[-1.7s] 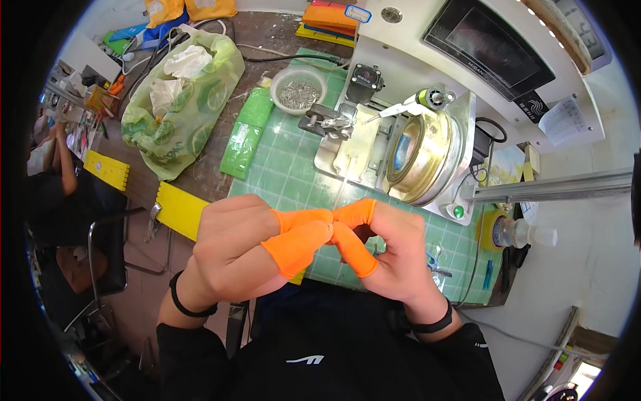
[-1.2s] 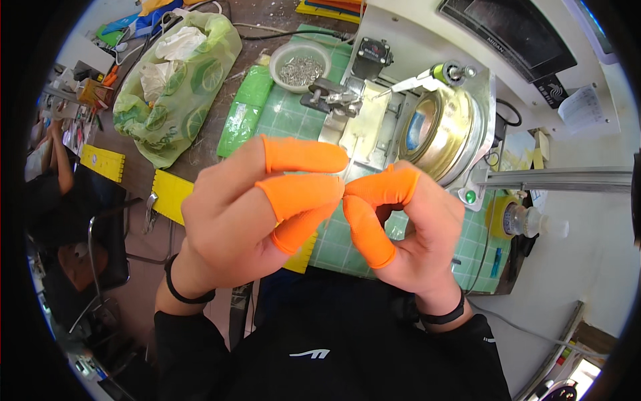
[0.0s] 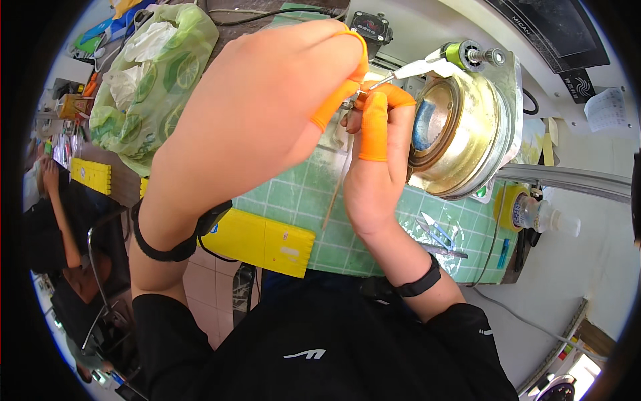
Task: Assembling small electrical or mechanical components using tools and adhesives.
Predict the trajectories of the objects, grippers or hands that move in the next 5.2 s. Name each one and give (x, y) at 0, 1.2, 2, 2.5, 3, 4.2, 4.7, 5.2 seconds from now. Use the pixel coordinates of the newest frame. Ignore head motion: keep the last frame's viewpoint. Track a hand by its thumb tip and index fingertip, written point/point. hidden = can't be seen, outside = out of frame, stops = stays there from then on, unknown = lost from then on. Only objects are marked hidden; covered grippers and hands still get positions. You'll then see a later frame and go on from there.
left hand: (325, 85)/(344, 68) (337, 99)/(357, 71) (315, 113)/(330, 96) (319, 106)/(327, 91) (317, 121)/(306, 108) (391, 299)/(442, 295) (425, 325)/(462, 315) (455, 307)/(475, 289)
right hand: (377, 102)/(366, 86) (357, 103)/(369, 93) (364, 99)/(369, 89) (380, 91)/(365, 73) (396, 101)/(389, 80) (609, 245)/(621, 242) (620, 237)/(621, 231) (611, 248)/(613, 239)

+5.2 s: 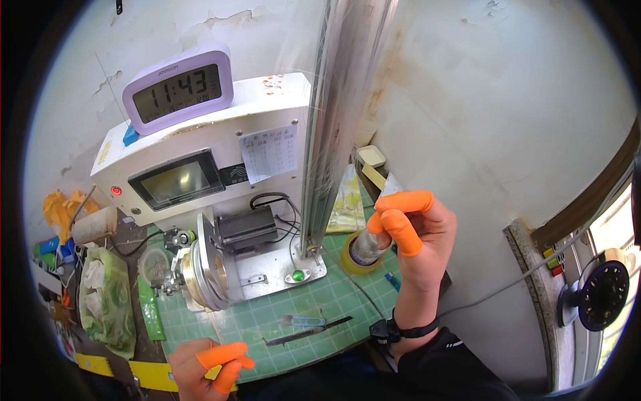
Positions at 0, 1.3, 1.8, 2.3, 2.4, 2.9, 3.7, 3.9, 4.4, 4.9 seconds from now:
left hand: (239, 358)/(239, 344) (229, 359)/(227, 349) (233, 367)/(228, 350) (256, 391)/(248, 372) (229, 373)/(220, 362) (190, 372)/(185, 362) (194, 279)/(189, 271) (183, 282)/(181, 275) (148, 299)/(147, 284) (158, 297)/(154, 287)
right hand: (382, 213)/(380, 202) (386, 208)/(393, 202) (355, 283)/(358, 266) (269, 366)/(262, 360) (263, 378)/(257, 372) (240, 363)/(225, 349) (235, 267)/(231, 257) (239, 266)/(234, 257) (259, 262)/(256, 254) (279, 253)/(277, 246)

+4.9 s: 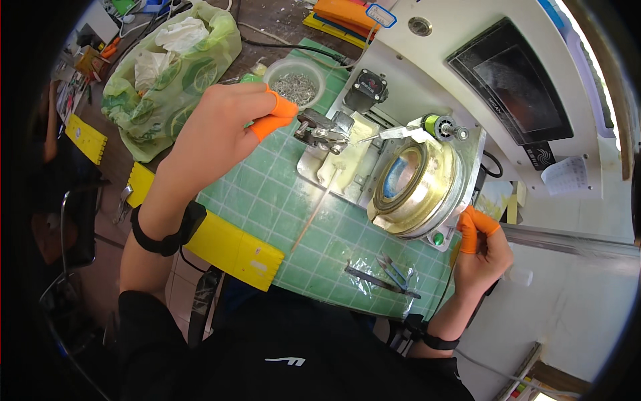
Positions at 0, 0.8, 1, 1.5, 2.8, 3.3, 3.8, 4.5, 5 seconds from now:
left hand: (279, 126)/(287, 111) (281, 117)/(307, 100) (273, 118)/(297, 99) (228, 141)/(238, 126) (429, 114)/(445, 104) (352, 131)/(367, 123) (282, 253)/(286, 244) (345, 132)/(354, 119) (293, 255)/(299, 248)
right hand: (462, 217)/(469, 212) (484, 251)/(491, 244) (467, 245)/(474, 240) (523, 300)/(514, 286) (350, 153)/(352, 145) (359, 131)/(363, 117) (338, 164)/(343, 152) (350, 150)/(351, 145) (311, 250)/(307, 234)

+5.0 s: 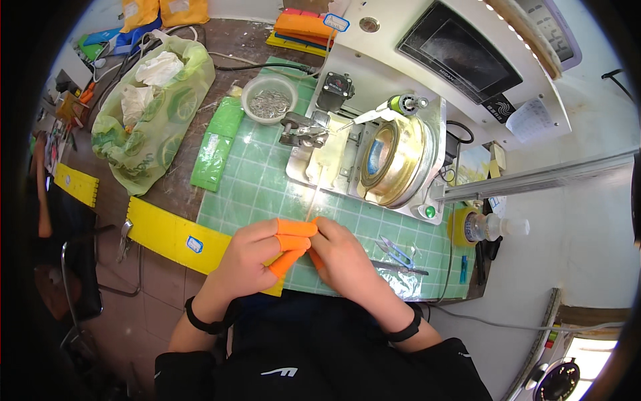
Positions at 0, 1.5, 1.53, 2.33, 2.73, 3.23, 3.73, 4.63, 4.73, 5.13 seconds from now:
left hand: (299, 253)/(303, 244) (301, 234)/(299, 230) (308, 231)/(305, 230) (281, 82)/(289, 81) (298, 113)/(302, 105) (263, 116)/(271, 110) (230, 102)/(239, 91) (195, 90)/(209, 77) (194, 89)/(207, 77) (190, 85)/(204, 73)
right hand: (314, 248)/(307, 233) (384, 249)/(397, 219) (410, 244)/(426, 217) (461, 235)/(463, 218) (457, 235)/(456, 221) (449, 242)/(453, 225) (455, 251)/(469, 235) (502, 400)/(490, 393) outside/(491, 394) (491, 377)/(496, 368)

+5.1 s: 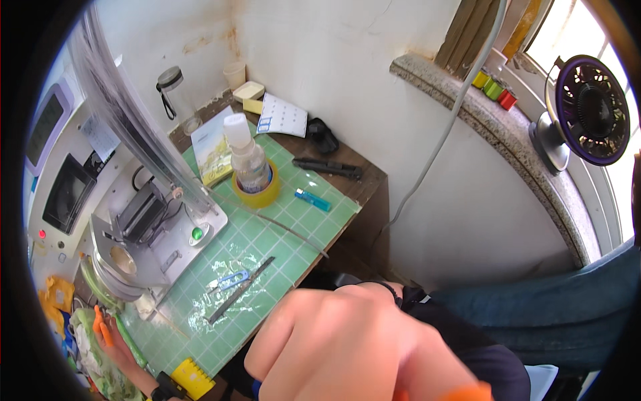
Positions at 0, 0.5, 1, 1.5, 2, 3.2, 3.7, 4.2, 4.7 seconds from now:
left hand: (100, 326)/(97, 314) (104, 325)/(101, 313) (104, 324)/(101, 312) (104, 324)/(101, 310) (107, 322)/(103, 310) (115, 303)/(113, 295) stops
right hand: (339, 366)/(309, 356) (421, 93)/(423, 113) (440, 99)/(434, 131) (447, 101)/(435, 130) (408, 94)/(409, 74) unknown

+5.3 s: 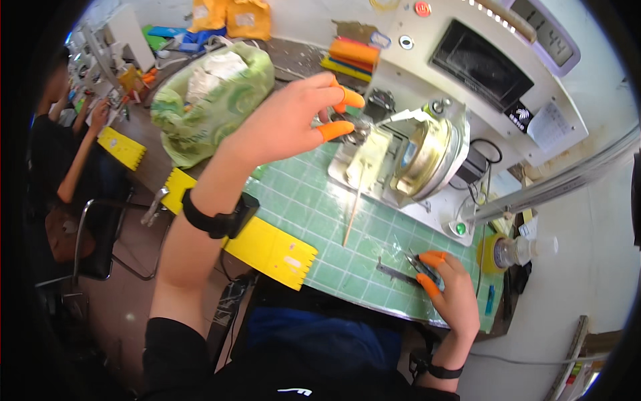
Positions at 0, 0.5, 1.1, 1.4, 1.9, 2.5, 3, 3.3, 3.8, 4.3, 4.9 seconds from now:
small blue thread snips: (424, 268) (434, 269) (363, 194) (384, 168) (382, 162) (395, 272) (410, 283) (434, 264) (423, 264) stops
left hand: (346, 126)/(358, 106) (378, 131)/(376, 128) (378, 124)/(378, 126) (377, 122)/(378, 123) (376, 117)/(380, 119) (279, 93)/(278, 90) (276, 131)/(278, 120) (195, 153)/(198, 142) (339, 135)/(352, 119) (357, 127)/(363, 119) (385, 134)/(384, 125)
right hand: (423, 278)/(427, 260) (436, 278)/(440, 264) (387, 174)/(324, 198) (398, 165)/(366, 167) (396, 163)/(369, 157) (408, 273)/(376, 285) (400, 290)/(398, 280) (426, 271)/(431, 256) (381, 156)/(379, 140) (404, 141)/(398, 134) (406, 143)/(400, 133)

